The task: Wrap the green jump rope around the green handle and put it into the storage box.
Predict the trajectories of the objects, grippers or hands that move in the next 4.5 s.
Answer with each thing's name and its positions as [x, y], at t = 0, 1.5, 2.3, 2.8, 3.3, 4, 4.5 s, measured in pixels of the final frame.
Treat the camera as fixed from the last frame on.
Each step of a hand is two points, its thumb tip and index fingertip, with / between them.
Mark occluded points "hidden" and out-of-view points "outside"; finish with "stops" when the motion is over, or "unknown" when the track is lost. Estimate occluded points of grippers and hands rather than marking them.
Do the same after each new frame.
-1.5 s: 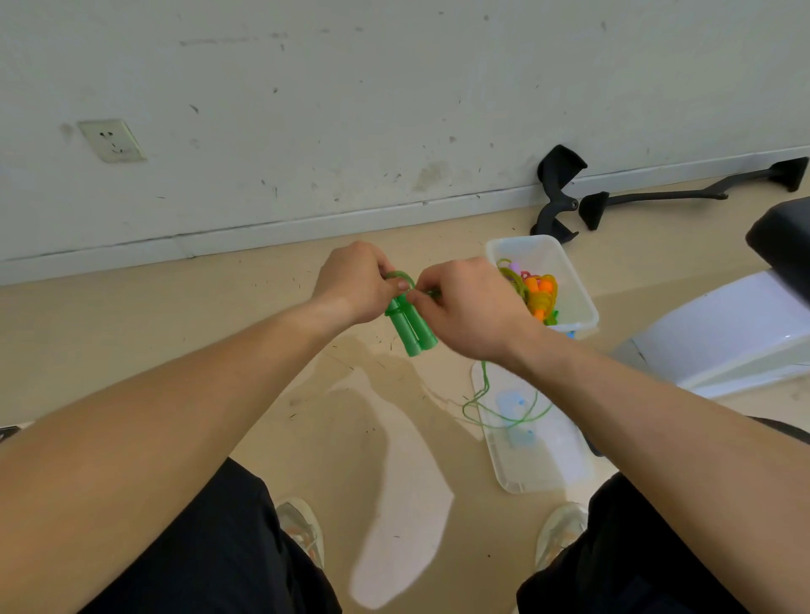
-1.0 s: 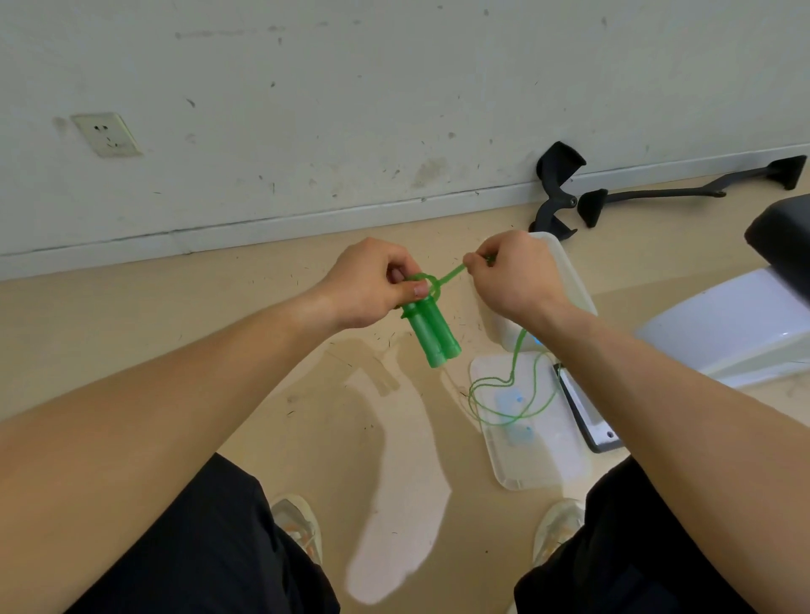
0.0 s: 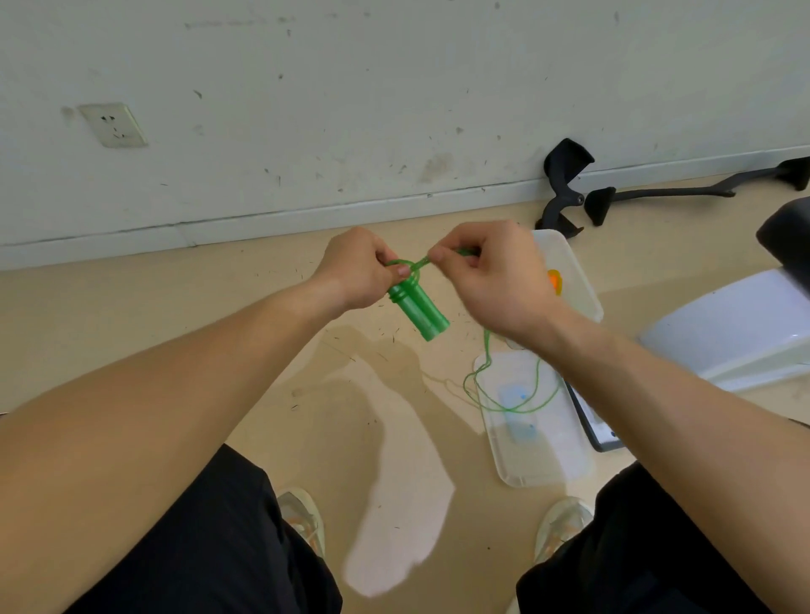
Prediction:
green jump rope: [416, 304] [428, 260] [453, 259] [427, 263] [443, 289] [442, 254] [417, 260]
left hand: [410, 267]/[402, 275] [413, 241]/[407, 243] [417, 236]/[419, 242] [409, 238]/[402, 242] [428, 256]/[423, 256] [404, 230]/[404, 238] [402, 235]/[393, 240]
right hand: [438, 248]/[436, 265] [418, 283]/[446, 310] [457, 284]/[459, 310] [413, 294]/[438, 318] [449, 267]/[470, 285] [453, 277]/[455, 316] [432, 262]/[444, 288]

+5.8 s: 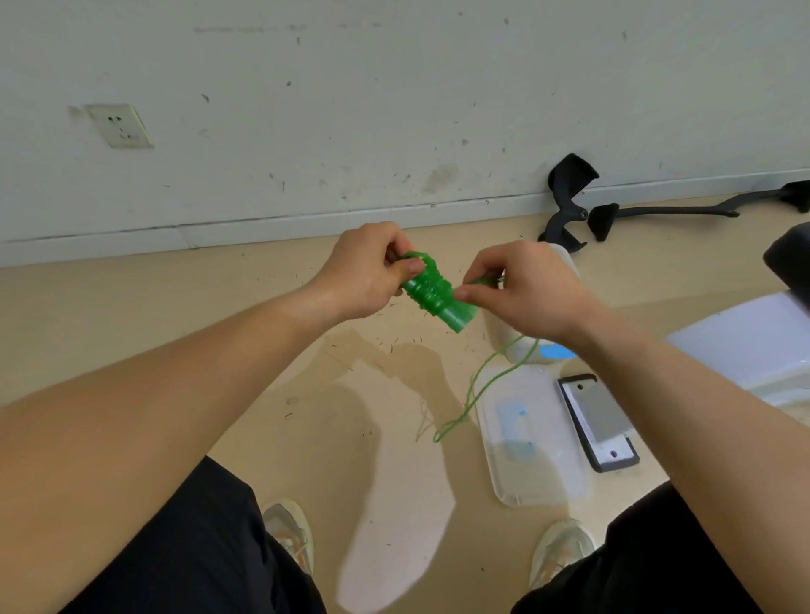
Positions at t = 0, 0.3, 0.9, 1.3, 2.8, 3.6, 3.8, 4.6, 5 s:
green jump rope: [435, 295] [449, 279] [429, 283] [455, 307] [425, 251] [414, 257] [414, 266] [420, 298] [415, 296]
left hand: [418, 260]/[411, 262] [416, 253]/[414, 261] [416, 259]/[406, 263] [434, 272]/[430, 275] [390, 231]/[391, 241] [385, 228]/[378, 231] [391, 234]/[383, 236] [410, 270]/[399, 269] [406, 264]/[401, 264]
right hand: [455, 289]/[467, 293] [478, 277]/[486, 300] [420, 304]/[451, 327] [470, 276]/[482, 296] [453, 284]/[454, 330] [464, 298]/[444, 304] [439, 309]/[443, 323] [453, 316]/[454, 312] [445, 332]/[452, 329]

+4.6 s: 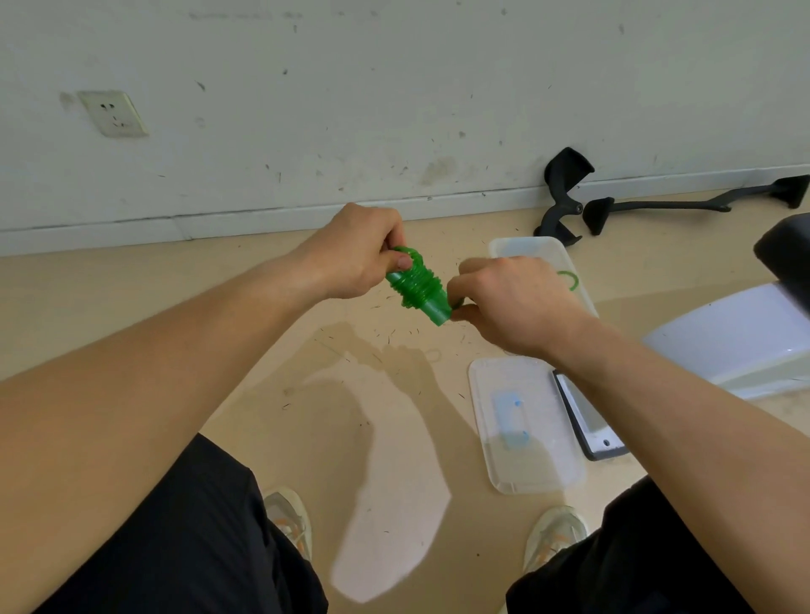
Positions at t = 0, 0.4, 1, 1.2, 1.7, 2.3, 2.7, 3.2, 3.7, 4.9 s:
green jump rope: [419, 286] [414, 284] [424, 280] [424, 283] [428, 288] [430, 291] [429, 300] [431, 330] [419, 324] [409, 347]
left hand: [409, 258]/[398, 257] [405, 252]/[400, 252] [432, 304]/[427, 246] [431, 307]/[434, 266] [434, 315]/[438, 274] [438, 322]/[441, 261] [433, 352]/[445, 272] [425, 367]/[454, 290] [434, 306]/[451, 284] [428, 320]/[434, 307]
right hand: [451, 304]/[452, 300] [443, 319]/[450, 317] [434, 316]/[443, 316] [435, 311]/[444, 314] [438, 307]/[449, 317] [440, 301]/[453, 316] [429, 318]/[442, 336] [439, 318]/[450, 335] [427, 326]/[444, 340] [470, 329]/[422, 340]

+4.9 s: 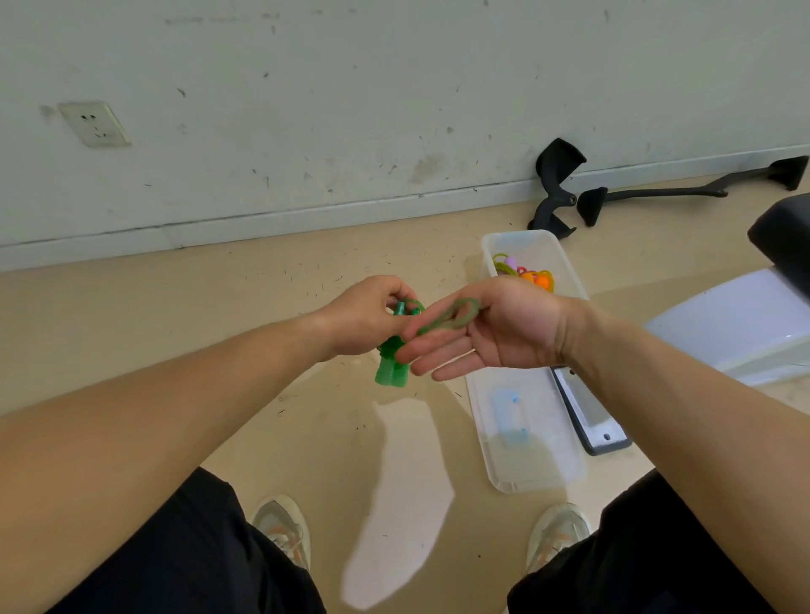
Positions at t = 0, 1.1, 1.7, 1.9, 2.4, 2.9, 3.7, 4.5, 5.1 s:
green jump rope: [394, 349] [402, 323] [415, 331] [413, 328] [410, 318] [410, 313] [420, 302] [421, 309] [416, 311]
left hand: [414, 321]/[420, 307] [411, 291]/[413, 286] [424, 299]/[425, 293] [436, 286]/[426, 292] [424, 282]/[419, 278] [424, 275]/[414, 268] [429, 265]/[420, 253] [428, 275]/[428, 264] [425, 277]/[432, 261]
right hand: [454, 329]/[405, 342] [440, 264]/[432, 304] [440, 265]/[437, 278] [438, 264]/[435, 274] [432, 280]/[432, 283] [432, 273]/[435, 275] [438, 261]/[439, 260] [437, 267]/[443, 281] [442, 275]/[440, 289]

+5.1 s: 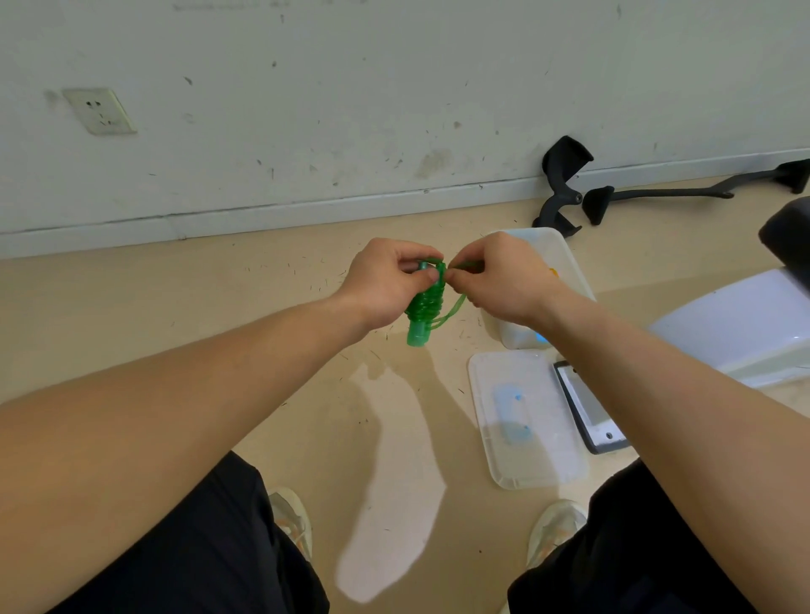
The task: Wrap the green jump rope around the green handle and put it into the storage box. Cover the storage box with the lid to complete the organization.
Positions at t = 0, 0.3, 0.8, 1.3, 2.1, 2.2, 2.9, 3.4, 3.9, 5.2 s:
green jump rope: [425, 305] [434, 308] [431, 311] [438, 308] [424, 312] [434, 310] [443, 328] [444, 334] [492, 323] [553, 316]
left hand: [435, 270]/[443, 255] [433, 270]/[447, 258] [437, 283]/[444, 263] [425, 265]/[440, 269] [412, 263]/[424, 268] [411, 259]/[426, 265] [384, 222]/[396, 245] [381, 224]/[390, 240] [430, 249]/[438, 252] [521, 299]/[524, 304]
right hand: [452, 268]/[451, 283] [456, 257]/[455, 267] [458, 269]/[453, 288] [462, 267]/[450, 281] [419, 310]/[429, 278] [412, 312]/[439, 272] [411, 326]/[441, 302] [415, 340]/[446, 318] [473, 344]/[495, 329] [568, 309]/[561, 307]

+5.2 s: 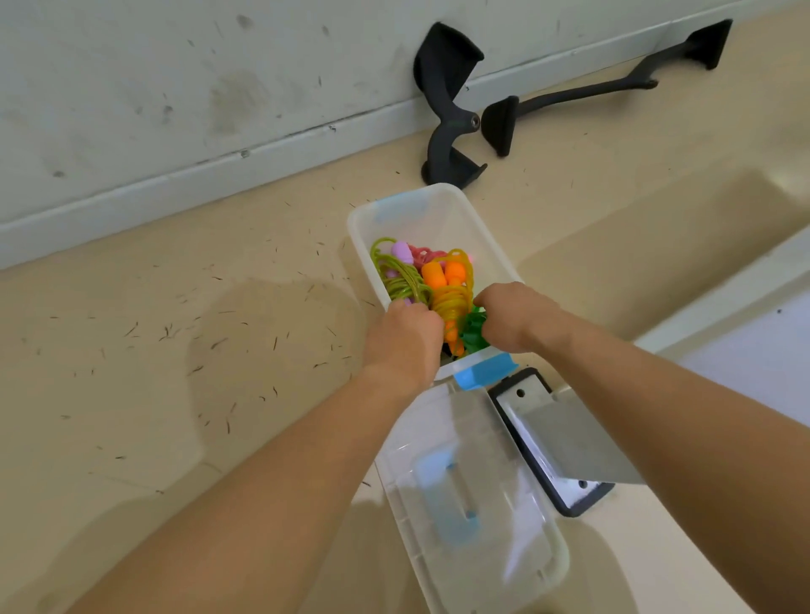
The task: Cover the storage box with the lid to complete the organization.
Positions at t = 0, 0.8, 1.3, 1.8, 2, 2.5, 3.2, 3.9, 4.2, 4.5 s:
translucent lid with blue handle: [466, 499] [466, 499] [464, 500] [350, 484] [342, 472] [364, 351] [444, 287] [327, 339] [284, 392] [286, 391]
translucent storage box with blue latches: [438, 279] [438, 279] [438, 279] [438, 279] [438, 279] [438, 279] [445, 296] [322, 356] [274, 418] [274, 419]
left hand: [419, 327]/[426, 329] [405, 535]/[382, 522] [380, 519]/[400, 532] [290, 551]/[299, 556] [209, 513]/[153, 468] [174, 306]/[174, 298] [369, 204]/[376, 195] [207, 342]/[200, 355] [138, 414]/[128, 447] [142, 417]/[134, 446]
right hand: [494, 323]/[482, 315] [482, 545]/[469, 524] [407, 567]/[399, 541] [373, 573]/[385, 529] [393, 566]/[386, 507] [482, 361]/[521, 305] [480, 346]/[504, 366] [424, 349]/[427, 354] [378, 371]/[399, 368] [377, 373]/[403, 383]

